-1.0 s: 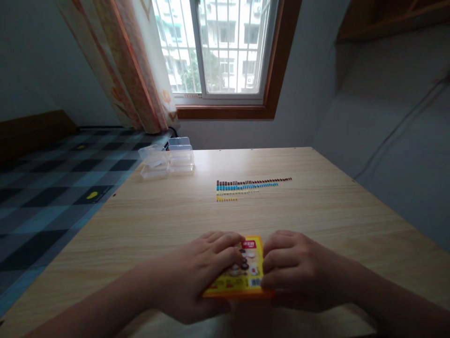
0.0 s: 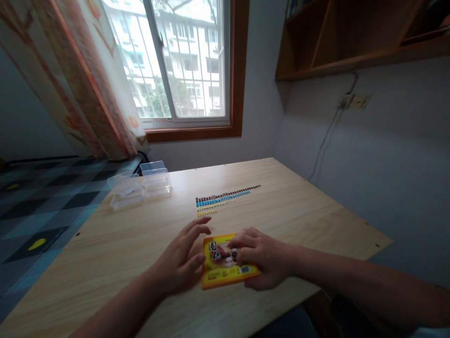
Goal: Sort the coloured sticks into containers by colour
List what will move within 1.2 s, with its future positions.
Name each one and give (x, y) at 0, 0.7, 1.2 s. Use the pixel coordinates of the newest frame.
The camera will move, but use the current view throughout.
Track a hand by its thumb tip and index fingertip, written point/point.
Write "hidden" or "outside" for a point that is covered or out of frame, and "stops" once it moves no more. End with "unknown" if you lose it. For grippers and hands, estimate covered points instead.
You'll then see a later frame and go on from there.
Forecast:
yellow and orange hinged case: (229, 260) (295, 207) (290, 182)
left hand: (205, 253)/(211, 236) (198, 231)/(197, 237) (197, 237)/(199, 242)
right hand: (246, 289)/(240, 267) (300, 223)/(301, 216) (288, 187)/(291, 183)

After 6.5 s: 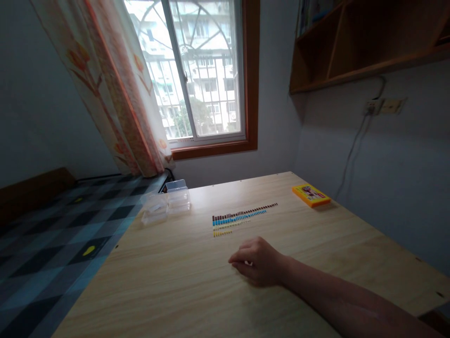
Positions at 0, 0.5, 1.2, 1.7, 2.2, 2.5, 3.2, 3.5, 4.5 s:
right hand: (234, 265)/(231, 268) (235, 262)/(233, 266) (239, 250)/(236, 254) (240, 246)/(237, 250) (240, 243)/(237, 246) (242, 238)/(238, 242) (258, 211)/(252, 214) (261, 209)/(256, 213) (253, 220)/(248, 223)

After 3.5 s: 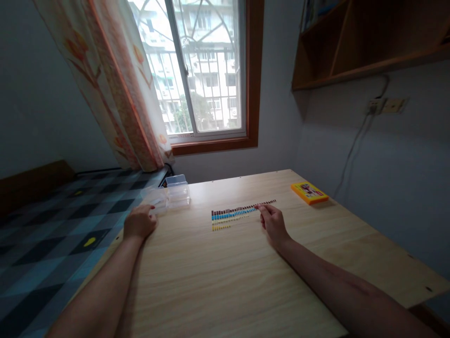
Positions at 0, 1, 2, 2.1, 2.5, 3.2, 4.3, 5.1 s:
clear hinged plastic box: (155, 205) (158, 206) (241, 260) stops
small brown stick: (212, 213) (212, 213) (212, 213) (212, 213) (212, 213) (212, 213) (196, 202) (235, 264)
left hand: (158, 210)/(154, 205) (171, 215)/(172, 213) (239, 283)/(243, 287) (242, 282)/(244, 287) (237, 262)/(236, 267) (211, 218)/(211, 212) (197, 207)/(197, 205) (234, 270)/(242, 269)
right hand: (259, 205)/(254, 208) (251, 215)/(246, 219) (252, 229)/(249, 236) (252, 228)/(250, 235) (254, 224)/(250, 231) (255, 221)/(251, 227) (253, 228)/(250, 235) (245, 266)/(247, 271)

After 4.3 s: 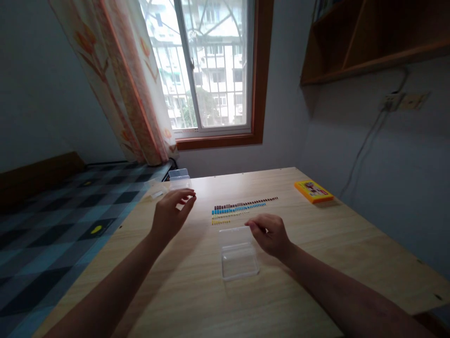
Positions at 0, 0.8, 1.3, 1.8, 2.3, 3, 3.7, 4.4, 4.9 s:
clear hinged plastic box: (238, 257) (238, 257) (238, 257) (236, 263) (239, 269) (239, 268) (241, 269) (243, 265) (244, 266)
small brown stick: (194, 194) (231, 258) (230, 264) (231, 267) (233, 271) (227, 268) stops
left hand: (195, 200)/(196, 198) (230, 264)/(238, 263) (230, 269)/(238, 257) (227, 281)/(237, 243) (233, 295)/(238, 251) stops
right hand: (250, 223)/(247, 230) (241, 260)/(243, 265) (241, 265)/(247, 270) (242, 273)/(239, 277) (243, 270)/(242, 280) (229, 267)/(234, 274) (231, 265)/(237, 271) (229, 224)/(225, 226) (227, 199)/(218, 204)

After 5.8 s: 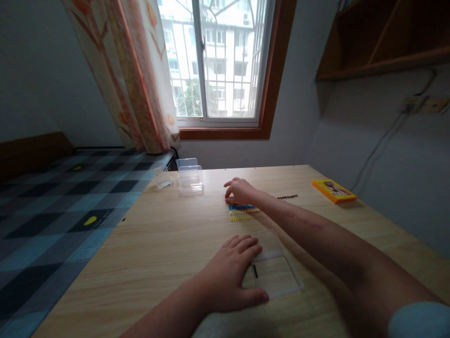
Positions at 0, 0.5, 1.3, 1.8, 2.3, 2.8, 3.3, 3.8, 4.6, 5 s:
small brown stick: (227, 200) (227, 198) (267, 272) (261, 267) (259, 266) stops
right hand: (225, 201)/(226, 196) (228, 199)/(228, 198) (273, 272)/(274, 275) (270, 271)/(274, 279) (269, 270)/(276, 278) (267, 268)/(274, 276) (266, 269)/(272, 276) (266, 269)/(271, 277) (266, 265)/(271, 275) (260, 213)/(257, 215)

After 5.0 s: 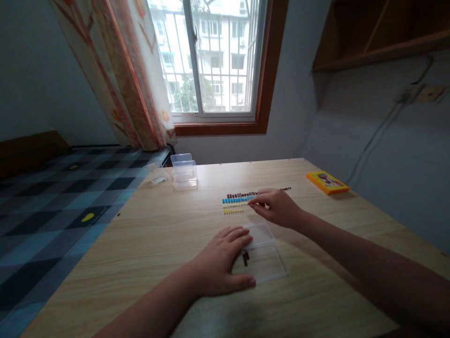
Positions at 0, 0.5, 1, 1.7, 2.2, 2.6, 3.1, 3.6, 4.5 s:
small brown stick: (228, 196) (228, 196) (228, 196) (225, 195) (225, 194) (229, 190) (261, 259) (258, 261) (253, 256)
right hand: (251, 205)/(249, 208) (227, 192)/(229, 189) (225, 191)/(227, 187) (225, 195)/(226, 191) (224, 195)/(226, 191) (231, 192)/(231, 192) (265, 263)/(263, 264) (263, 261)/(264, 266) (261, 257)/(266, 268)

